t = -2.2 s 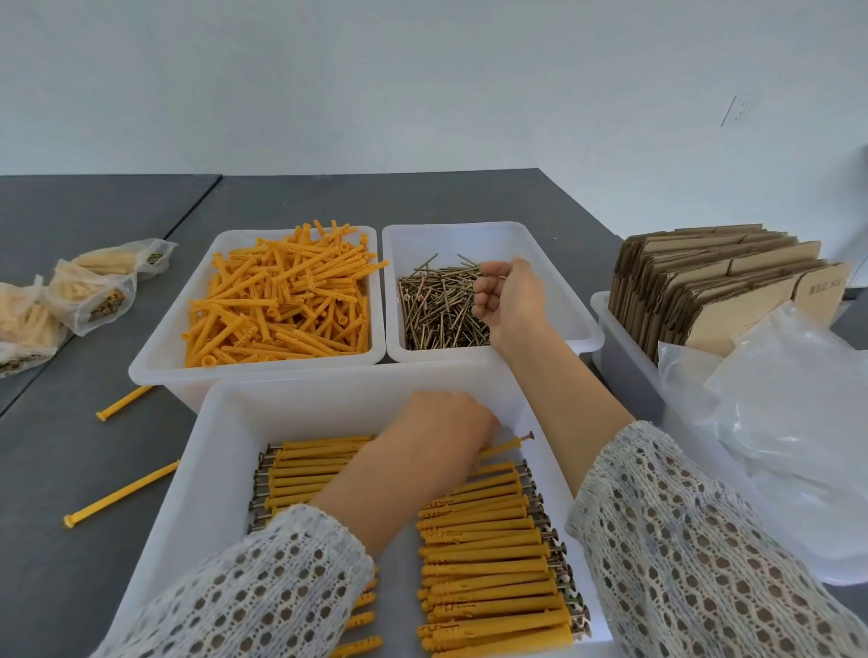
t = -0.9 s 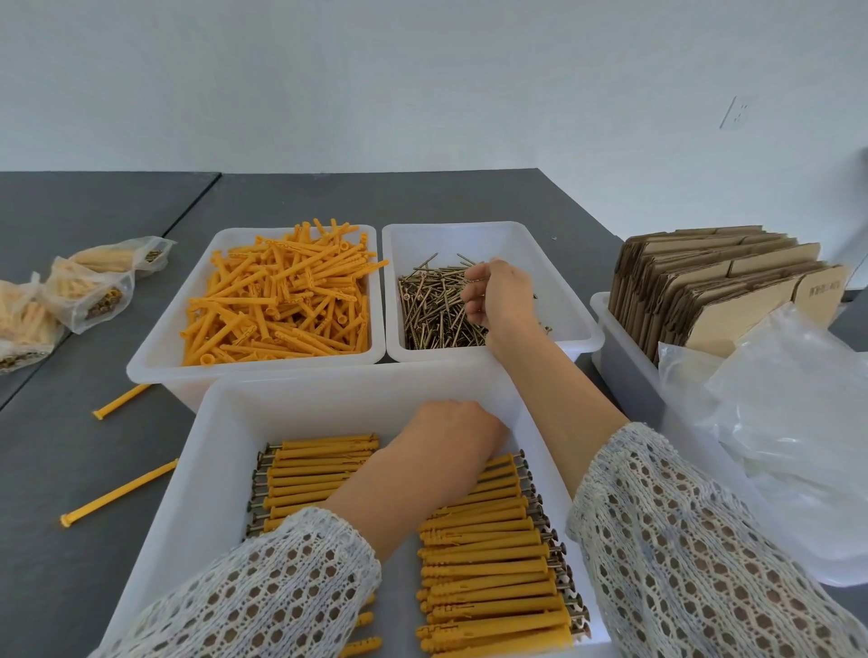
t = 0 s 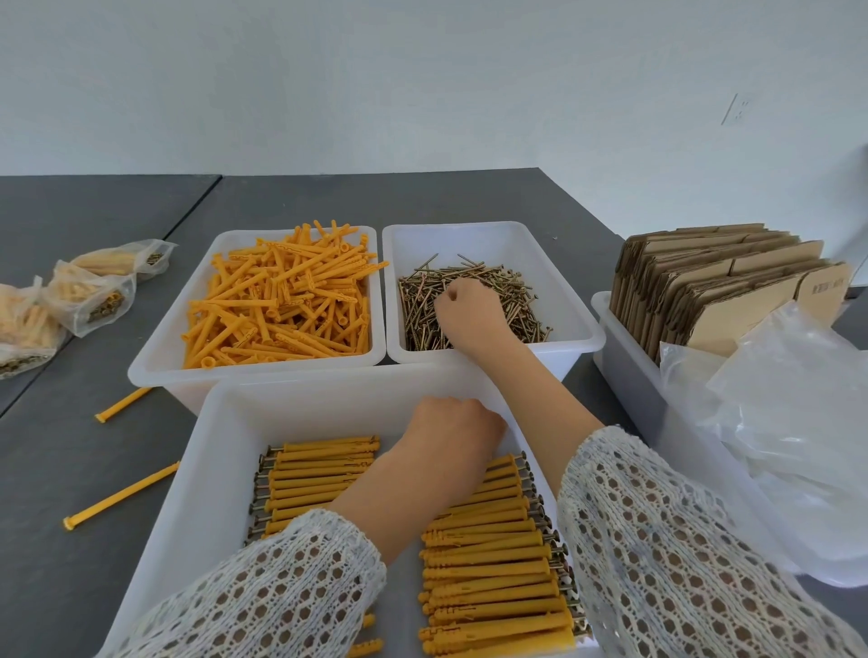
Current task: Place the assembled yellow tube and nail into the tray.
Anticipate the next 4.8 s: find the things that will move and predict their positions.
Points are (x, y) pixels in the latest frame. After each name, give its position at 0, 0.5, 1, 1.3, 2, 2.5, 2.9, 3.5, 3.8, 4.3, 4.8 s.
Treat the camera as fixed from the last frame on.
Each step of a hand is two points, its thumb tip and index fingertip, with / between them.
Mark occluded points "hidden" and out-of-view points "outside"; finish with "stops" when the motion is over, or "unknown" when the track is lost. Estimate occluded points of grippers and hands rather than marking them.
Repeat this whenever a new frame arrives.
yellow tube with inserted nail: (496, 463) (502, 461) (468, 469) stops
left hand: (479, 431)/(481, 439) (495, 427)/(481, 436) (476, 380)/(448, 402) (399, 318)/(383, 351) (354, 325)/(351, 349) (358, 326)/(365, 335) (360, 330)/(359, 346) (353, 326)/(366, 320) (350, 323)/(366, 308) (357, 320)/(359, 300) (359, 323)/(363, 313)
right hand: (448, 302)/(451, 317) (428, 327)/(440, 341) (434, 333)/(442, 345) (435, 328)/(445, 339) (443, 323)/(453, 334) (434, 325)/(445, 337) (421, 325)/(433, 325) (424, 322)/(439, 334) (432, 318)/(444, 330) (431, 324)/(443, 331) (432, 326)/(438, 332)

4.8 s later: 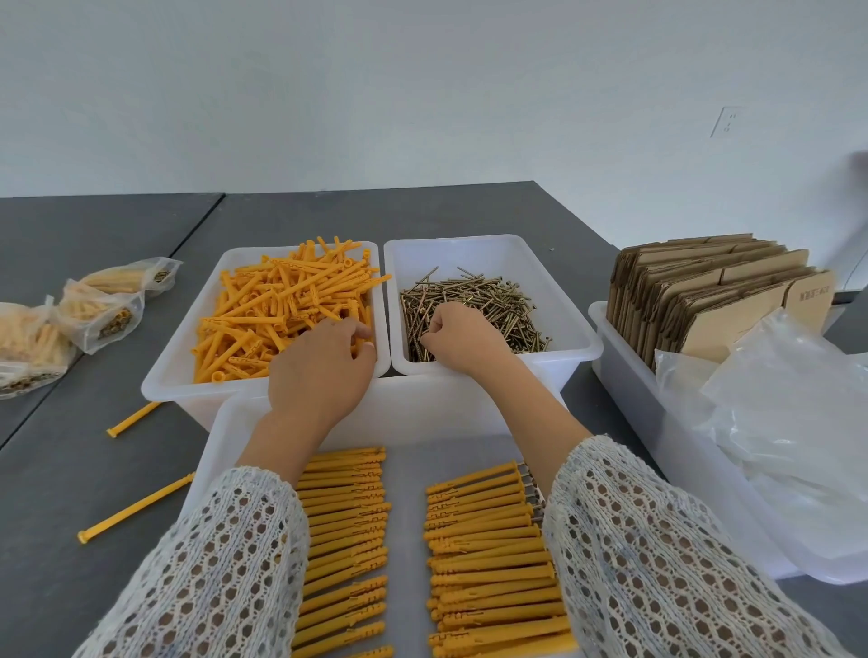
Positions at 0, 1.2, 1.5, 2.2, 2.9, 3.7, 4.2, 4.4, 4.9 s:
yellow plastic tube: hidden hidden hidden (398, 324) (393, 331) (373, 305) (389, 325) stops
left hand: (363, 336)/(367, 326) (360, 312)/(352, 306) (368, 315)/(360, 294) (393, 331)/(400, 311) (389, 332)/(397, 314) (372, 305)/(374, 294) (396, 323)/(404, 323) (396, 320)/(405, 320) (399, 316)/(402, 315)
right hand: (434, 337)/(440, 344) (445, 332)/(451, 343) (462, 314)/(453, 302) (424, 300)/(454, 271) (447, 293)/(485, 276) (447, 293)/(485, 275) (448, 293)/(487, 278) (456, 298)/(493, 281) (439, 301)/(474, 279)

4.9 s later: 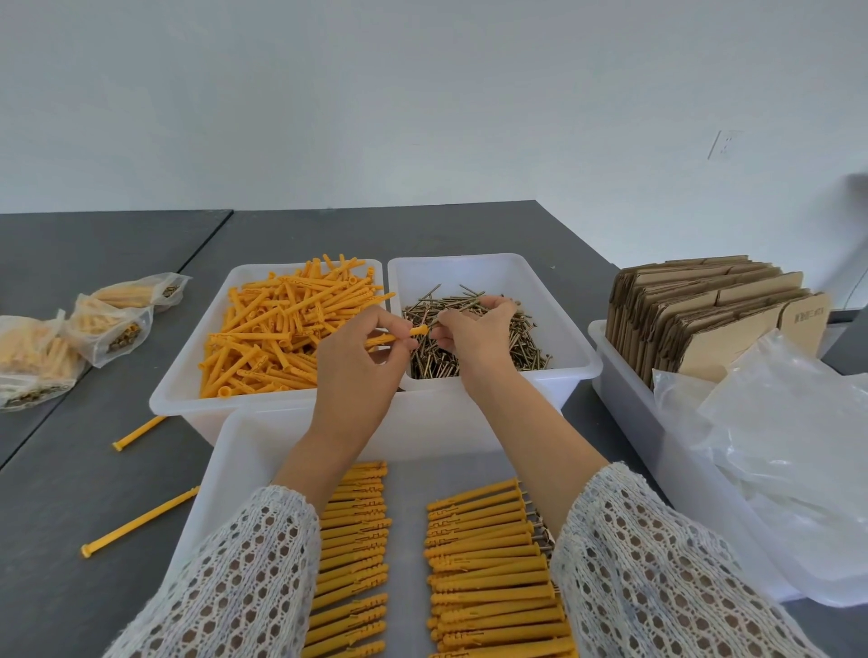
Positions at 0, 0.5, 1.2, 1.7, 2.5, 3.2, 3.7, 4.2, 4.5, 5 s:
yellow plastic tube: (388, 338) (384, 330) (412, 318) (485, 447) (476, 466) (469, 482) stops
metal nail: (456, 317) (433, 313) (431, 296) (519, 439) (518, 457) (518, 473) stops
left hand: (402, 334)/(405, 333) (410, 321)/(400, 321) (402, 315)/(418, 295) (482, 447)/(493, 443) (490, 461)/(504, 456) (368, 354)/(364, 352) (360, 361)/(355, 394) (360, 350)/(376, 329) (369, 350)/(398, 334) (392, 338)/(412, 320)
right hand: (442, 319)/(476, 298) (425, 311)/(449, 300) (461, 264)/(408, 285) (514, 299)/(498, 297) (467, 322)/(454, 333) (437, 360)/(447, 351) (442, 355)/(455, 367) (444, 352)/(455, 364) (472, 335)/(460, 316) (469, 310)/(449, 294)

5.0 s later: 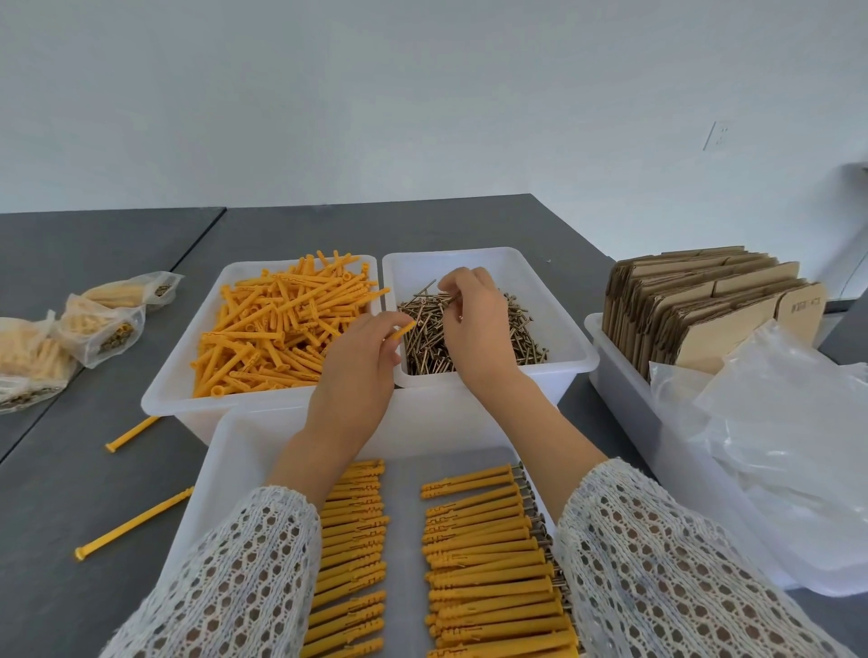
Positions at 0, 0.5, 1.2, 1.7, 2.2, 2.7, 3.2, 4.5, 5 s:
yellow plastic tube: (397, 335) (385, 313) (416, 320) (445, 400) (441, 387) (438, 391) (390, 336) (387, 332) (417, 323)
metal nail: (442, 294) (441, 290) (464, 311) (454, 319) (446, 298) (441, 316) (461, 315) (462, 310) (434, 316)
left hand: (387, 334)/(407, 315) (384, 317)/(388, 336) (410, 327)/(409, 338) (418, 344)/(423, 355) (404, 345)/(413, 359) (409, 354)/(415, 362) (333, 305)/(361, 335) (333, 302)/(358, 331) (420, 320)/(419, 352)
right hand: (464, 305)/(444, 289) (442, 296)/(427, 285) (495, 319)/(485, 301) (486, 301)/(464, 302) (468, 301)/(446, 294) (463, 316)/(441, 310) (494, 311)/(482, 297) (487, 307)/(475, 294) (440, 300)/(408, 306)

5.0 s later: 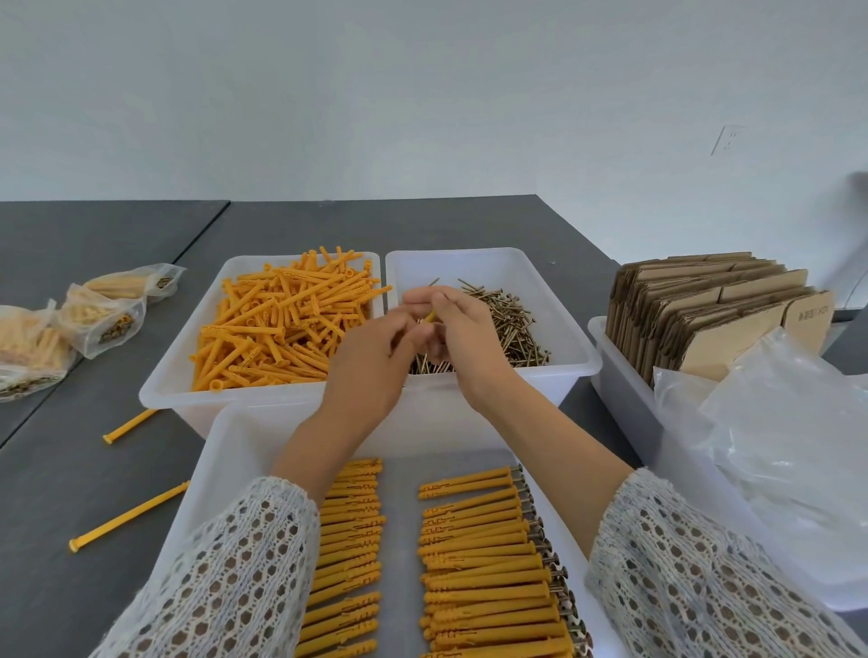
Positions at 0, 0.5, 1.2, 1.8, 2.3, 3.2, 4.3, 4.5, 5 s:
yellow plastic tube: (419, 322) (481, 435) (456, 467) stops
metal nail: (437, 315) (502, 432) (510, 454) stops
left hand: (422, 319)/(420, 351) (487, 431)/(478, 440) (490, 376)/(482, 398) (359, 351)/(363, 337) (355, 361)/(362, 358) (385, 304)/(383, 319) (424, 316)/(415, 332) stops
right hand: (442, 299)/(410, 305) (516, 285)/(476, 296) (481, 313)/(470, 315) (466, 364)/(477, 352) (466, 363)/(469, 365) (466, 317)/(446, 312) (476, 270)/(455, 311) (485, 275)/(448, 304) (465, 281)/(438, 308)

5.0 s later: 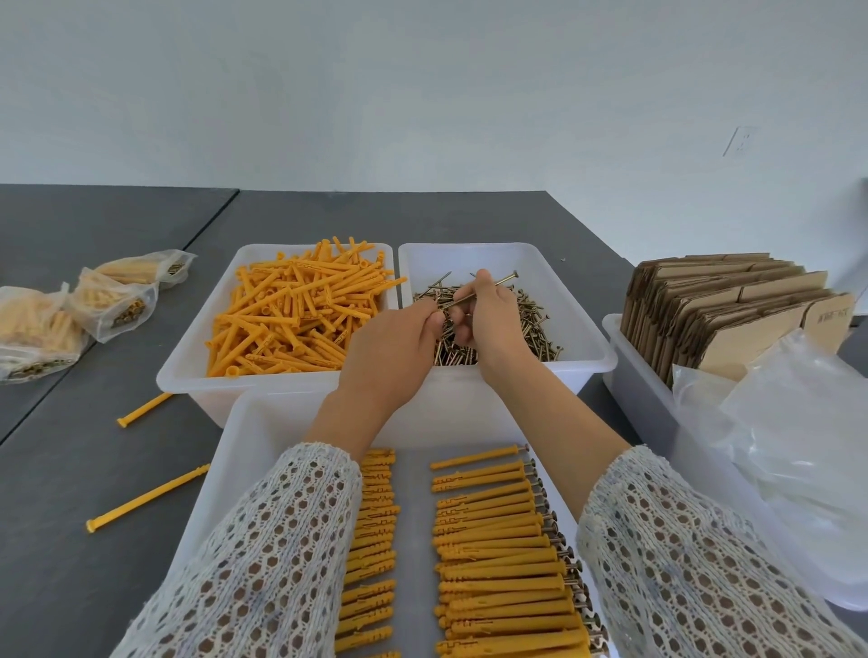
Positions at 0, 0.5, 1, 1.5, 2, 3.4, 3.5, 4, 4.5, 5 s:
yellow plastic tube: hidden (431, 284) (486, 290) (452, 436) hidden (475, 463) stops
metal nail: (480, 292) (448, 272) (497, 284) hidden hidden (522, 450) stops
left hand: (436, 308)/(427, 327) (420, 291)/(421, 314) (481, 289)/(491, 315) (505, 424)/(518, 425) (509, 439)/(522, 439) (375, 330)/(371, 323) (372, 337)/(364, 346) (368, 341)/(359, 360) (365, 345)/(367, 366) (355, 321)/(364, 313)
right hand: (482, 274)/(455, 300) (433, 273)/(420, 320) (537, 288)/(501, 294) (527, 300)/(501, 295) (514, 296)/(490, 298) (462, 345)/(482, 350) (463, 344)/(480, 358) (457, 343)/(473, 356) (475, 327)/(482, 341) (492, 312)/(492, 289)

